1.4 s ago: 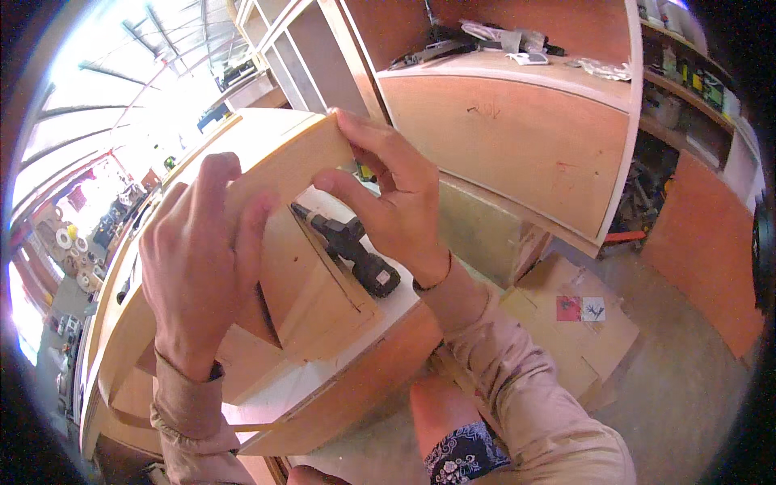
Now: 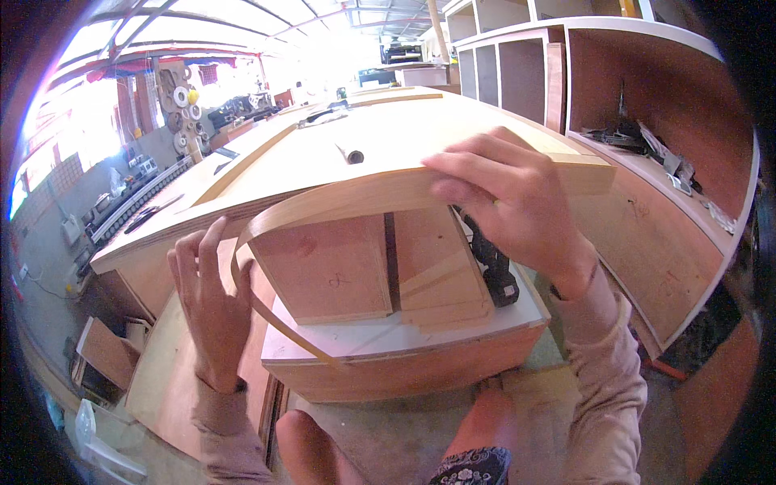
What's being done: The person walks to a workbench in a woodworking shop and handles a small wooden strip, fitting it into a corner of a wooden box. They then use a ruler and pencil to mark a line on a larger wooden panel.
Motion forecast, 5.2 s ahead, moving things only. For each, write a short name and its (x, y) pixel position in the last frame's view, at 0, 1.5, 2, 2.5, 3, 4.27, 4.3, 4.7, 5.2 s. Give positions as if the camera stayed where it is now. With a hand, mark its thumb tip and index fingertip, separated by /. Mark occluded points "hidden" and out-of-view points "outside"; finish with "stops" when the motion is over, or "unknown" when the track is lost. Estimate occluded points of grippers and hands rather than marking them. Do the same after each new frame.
light wood-grain edge banding strip: (291, 209) (234, 220) (236, 220) (237, 220) (229, 221) (270, 222) (270, 222) (263, 213) (268, 214)
left hand: (239, 258)/(223, 221) (226, 223)/(215, 211) (223, 219)/(216, 213) (222, 218)/(215, 212) (225, 217)/(220, 197) (251, 220)/(223, 205) (253, 220)/(224, 206) (253, 214)/(238, 172) (250, 237)/(254, 188)
right hand: (444, 188)/(434, 157) (372, 189)/(365, 176) (302, 195)/(296, 181) (281, 200)/(275, 191) (233, 220)/(249, 186) (311, 211)/(325, 174) (311, 211)/(331, 174) (291, 226)/(285, 172) (317, 233)/(298, 185)

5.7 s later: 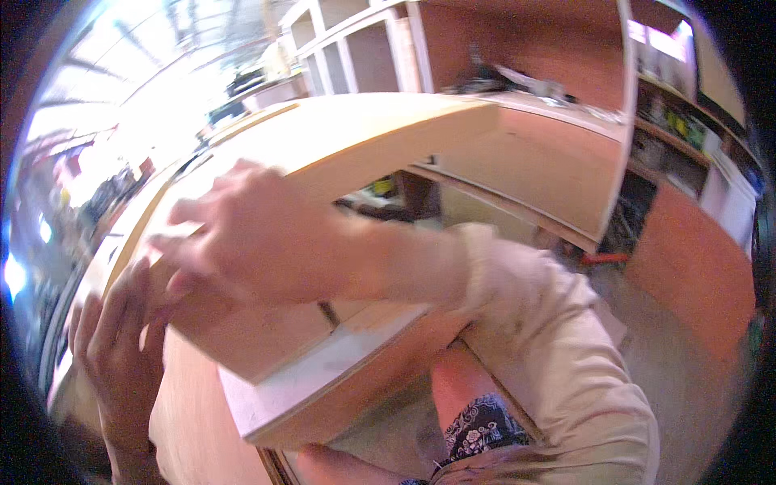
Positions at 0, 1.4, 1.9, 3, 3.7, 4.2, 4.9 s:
light wood-grain edge banding strip: (164, 273) (215, 238) (204, 250) (172, 276) (196, 246) (141, 302) (82, 375)
left hand: (159, 304)/(144, 263) (118, 328)/(103, 288) (126, 322)/(112, 278) (164, 314)/(138, 258) (105, 377)/(72, 316) unknown
right hand: (197, 291)/(179, 239) (442, 151)/(443, 109) (451, 146)/(450, 106) (445, 118)/(427, 116) (258, 200)/(213, 189) (184, 255)/(148, 227) (92, 358)/(71, 355)

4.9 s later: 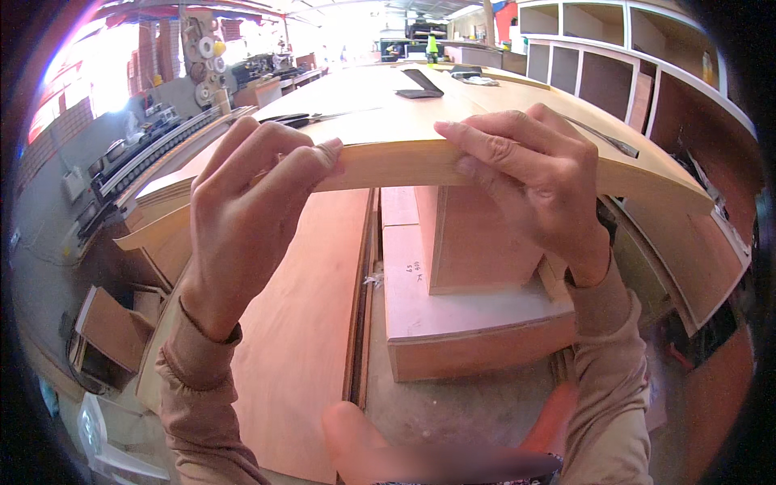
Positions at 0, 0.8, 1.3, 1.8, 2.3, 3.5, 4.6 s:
light wood-grain edge banding strip: (430, 162) (433, 164) (437, 162) (489, 164) (557, 175) (565, 170) (599, 176)
left hand: (327, 162)/(328, 154) (336, 164)/(323, 155) (379, 155)/(375, 126) (435, 143)/(427, 134) (547, 158)/(539, 147) (570, 170)/(560, 152) (592, 148)/(595, 131)
right hand: (466, 159)/(443, 128) (473, 165)/(448, 132) (454, 197)/(452, 132) (511, 185)/(511, 131) (568, 162)/(573, 147) (594, 164)/(586, 154) (619, 169)/(609, 159)

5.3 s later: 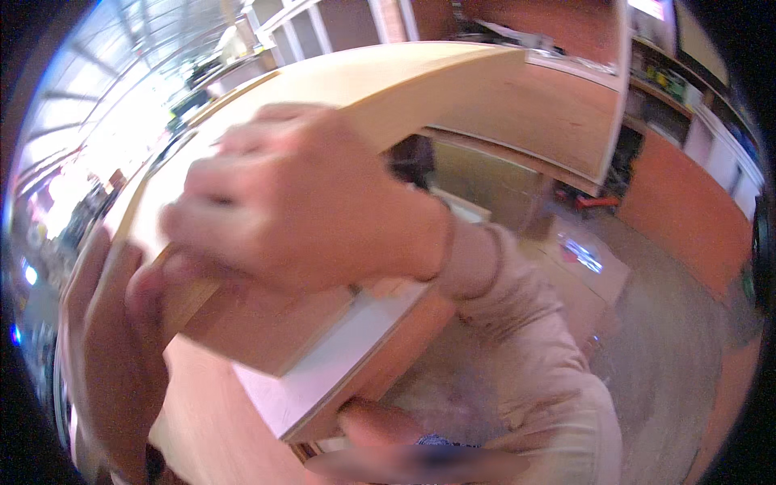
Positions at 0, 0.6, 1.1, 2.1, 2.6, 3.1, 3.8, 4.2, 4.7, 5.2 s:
light wood-grain edge banding strip: (182, 301) (221, 239) (106, 341) (110, 324) (213, 263) (140, 306) hidden hidden hidden hidden
left hand: (151, 255)/(135, 272) (242, 261)/(176, 231) (284, 215)/(245, 147) (271, 218)/(217, 164) (362, 199)/(277, 147) unknown
right hand: (216, 256)/(199, 225) (257, 255)/(215, 179) (399, 137)/(380, 61) (490, 84)/(497, 43) (525, 58)/(509, 54) (417, 42)/(408, 18) unknown

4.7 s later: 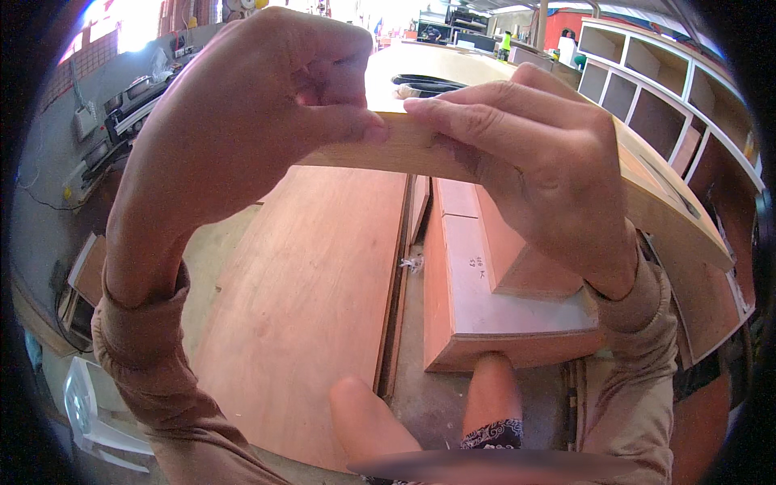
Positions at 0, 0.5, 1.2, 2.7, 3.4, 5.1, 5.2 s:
light wood-grain edge banding strip: (418, 145) (411, 146) (407, 145) (408, 145) (409, 140) (372, 151) (340, 147)
left hand: (361, 128)/(336, 108) (355, 129)/(338, 106) (320, 131)/(303, 115) (268, 108)/(277, 108) (277, 124)/(275, 92) (252, 107)/(281, 102) (244, 109)/(280, 100)
right hand: (462, 141)/(436, 115) (449, 132)/(430, 110) (443, 142)/(425, 121) (466, 139)/(429, 116) (431, 138)/(385, 106) (374, 173)/(323, 113) (366, 163)/(321, 107)

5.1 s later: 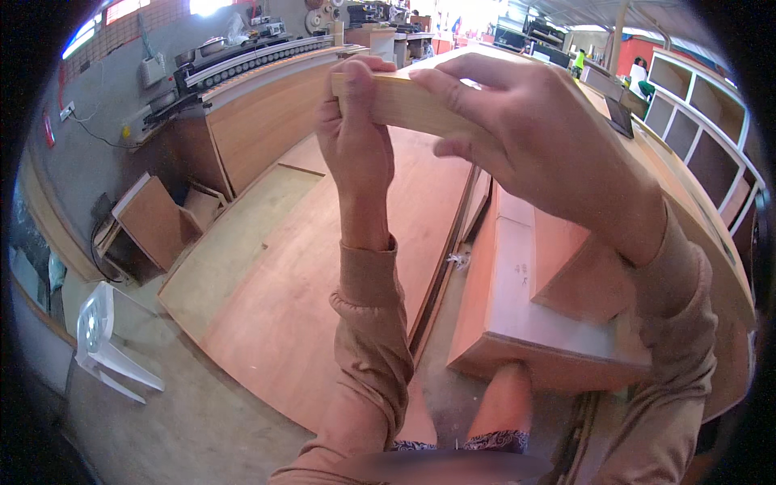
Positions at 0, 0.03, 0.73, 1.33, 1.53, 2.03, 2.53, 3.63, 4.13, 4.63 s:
light wood-grain edge banding strip: (449, 115) (421, 106) (596, 167) (656, 198) (650, 196) (592, 172) (686, 226) (667, 217) (656, 214) (694, 230)
left hand: (346, 60)/(372, 62) (339, 60)/(371, 60) (322, 53)/(367, 57) (352, 39)/(342, 43) (540, 117)/(522, 54) (567, 177)/(571, 118) (554, 168)/(547, 106) (541, 166)/(540, 99) (539, 138)/(514, 89) (549, 55)/(505, 88)
right hand: (448, 132)/(412, 73) (443, 122)/(411, 68) (485, 98)/(460, 69) (668, 206)/(648, 160) (668, 209)/(648, 162) (595, 159)/(591, 142) (559, 131)/(584, 144) (578, 181)/(574, 117) (588, 134)/(566, 98) (573, 138)/(542, 78)

